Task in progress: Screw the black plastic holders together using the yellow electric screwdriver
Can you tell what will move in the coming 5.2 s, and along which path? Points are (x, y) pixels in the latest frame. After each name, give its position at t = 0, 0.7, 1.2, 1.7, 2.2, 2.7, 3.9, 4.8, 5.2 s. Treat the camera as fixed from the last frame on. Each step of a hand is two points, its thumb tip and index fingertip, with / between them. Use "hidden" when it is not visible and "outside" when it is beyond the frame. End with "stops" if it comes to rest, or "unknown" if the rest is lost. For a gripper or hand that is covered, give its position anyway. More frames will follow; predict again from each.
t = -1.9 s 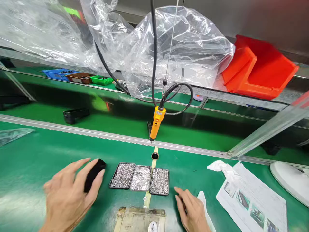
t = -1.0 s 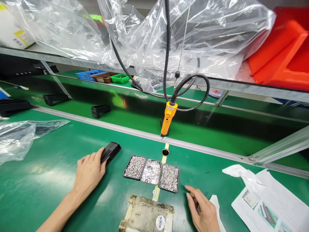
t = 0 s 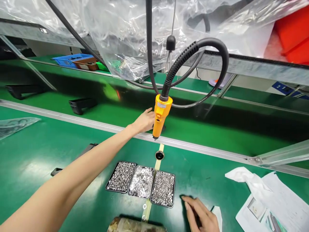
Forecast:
black plastic holder: (161, 126) (90, 167) (89, 179) (101, 175) (103, 174) (104, 174) outside outside outside
left hand: (154, 124)/(156, 118) (105, 160)/(107, 145) (106, 179)/(96, 162) (113, 181)/(102, 164) (114, 181)/(101, 163) (115, 181)/(102, 163) outside/(132, 209) outside outside
right hand: (188, 207)/(183, 198) (168, 195)/(166, 191) (165, 191)/(164, 190) (167, 192)/(165, 193) outside outside outside/(145, 215) outside outside

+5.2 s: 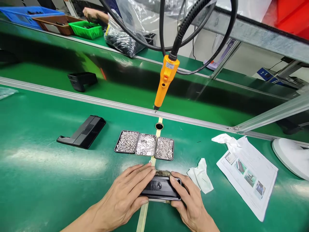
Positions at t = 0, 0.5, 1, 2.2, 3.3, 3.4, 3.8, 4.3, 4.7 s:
yellow electric screwdriver: (166, 81) (166, 81) (166, 81) (166, 81) (166, 81) (166, 81) (166, 81) (164, 82) (172, 98)
left hand: (146, 195)/(156, 172) (146, 146)/(147, 146) (149, 144)/(149, 145) (149, 143)/(144, 152) (146, 221)/(164, 186) (147, 225)/(165, 188) (132, 142)/(132, 140) (132, 139)/(131, 142) (129, 138)/(132, 140)
right hand: (177, 202)/(172, 178) (165, 204)/(174, 174) (164, 206)/(175, 173) (181, 152)/(177, 147) (182, 149)/(177, 147) (182, 149)/(177, 147) (185, 145)/(180, 143) (154, 93)/(164, 83) (163, 99)/(166, 87)

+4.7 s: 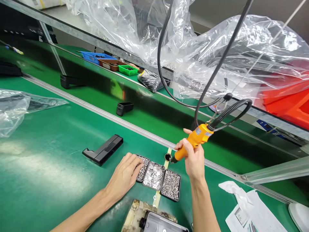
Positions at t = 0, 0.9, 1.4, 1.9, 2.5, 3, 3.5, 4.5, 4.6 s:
black plastic holder: (164, 226) (164, 226) (164, 226) (164, 226) (164, 226) (166, 230) stops
yellow electric screwdriver: (193, 141) (200, 160) (199, 160) (195, 159) (197, 150) (187, 141) stops
left hand: (142, 164)/(143, 167) (157, 185)/(155, 188) (155, 183)/(157, 189) (156, 185)/(155, 190) (154, 197)/(159, 182) outside/(167, 207) outside/(167, 208) (158, 231)/(165, 206) (158, 231)/(166, 207)
right hand: (184, 139)/(187, 129) (182, 154)/(180, 153) (181, 154)/(179, 156) (178, 152)/(177, 154) (184, 141)/(185, 145) (178, 135)/(179, 139) stops

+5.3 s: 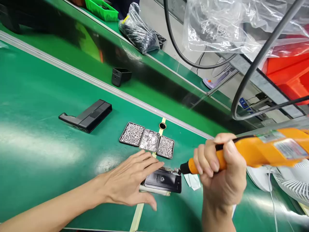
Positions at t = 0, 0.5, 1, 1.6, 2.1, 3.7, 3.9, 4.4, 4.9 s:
black plastic holder: (163, 180) (162, 181) (160, 181) (163, 181) (173, 152) (163, 147) (167, 152) (178, 156) (190, 160)
yellow electric screwdriver: (249, 153) (225, 173) (212, 181) (264, 158) (187, 93) stops
white wiping cloth: (193, 181) (193, 181) (193, 181) (193, 181) (190, 175) (168, 152) (190, 166) (229, 181) (229, 181)
left hand: (156, 204)/(165, 164) (159, 198)/(163, 171) (158, 194)/(162, 172) (157, 192)/(163, 171) (175, 146)/(175, 148) (160, 137)/(164, 139) (163, 138)/(168, 148) unknown
right hand: (224, 139)/(218, 141) (198, 160)/(196, 162) (191, 169)/(188, 179) (222, 140)/(219, 142) (197, 166)/(195, 161) (166, 156)/(163, 158) (193, 166)/(191, 167) (174, 168)/(176, 157) (189, 191)/(199, 166)

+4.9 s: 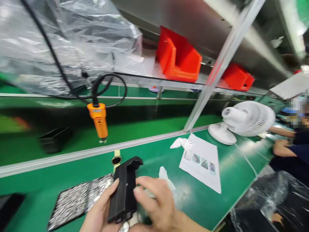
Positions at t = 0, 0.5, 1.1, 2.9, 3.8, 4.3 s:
black plastic holder: (125, 190) (118, 194) (120, 197) (169, 122) (167, 123) (167, 123)
black plastic holder: (55, 139) (55, 139) (55, 139) (55, 139) (67, 161) (77, 178)
white wiping cloth: (166, 179) (152, 191) (120, 217) hidden (164, 187) (164, 187)
left hand: (121, 184)/(129, 180) (116, 181)/(131, 179) (114, 184)/(132, 179) (57, 174)/(61, 175) unknown
right hand: (129, 231)/(135, 189) (160, 186)/(156, 186) (133, 222)/(121, 222) (166, 123)/(171, 122) (131, 180)/(126, 179) (127, 180)/(127, 182)

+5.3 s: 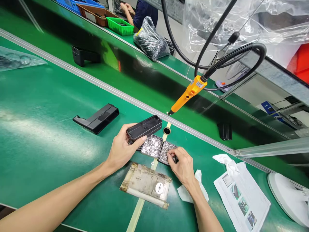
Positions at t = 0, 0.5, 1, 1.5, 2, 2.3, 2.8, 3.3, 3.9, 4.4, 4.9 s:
black plastic holder: (144, 128) (144, 128) (144, 129) (144, 129) (147, 131) (153, 141) (190, 171) (195, 186) (167, 192) (167, 185) (167, 186)
left hand: (145, 137)/(138, 126) (145, 136)/(138, 126) (145, 137)/(138, 126) (145, 137)/(138, 126) (147, 140)/(141, 127) (150, 149)/(147, 133) (166, 188)/(181, 173) (182, 169)/(185, 151) (147, 194)/(160, 173) (145, 197)/(160, 171) (146, 198)/(159, 170)
right hand: (171, 154)/(169, 155) (173, 159)/(170, 161) (165, 187)/(159, 189) (165, 190)/(159, 188) (168, 187)/(162, 184) (177, 173)/(173, 166) (162, 200)/(185, 163) (198, 203)/(192, 168) (167, 208)/(172, 181) (166, 212)/(168, 180) (172, 218)/(169, 182)

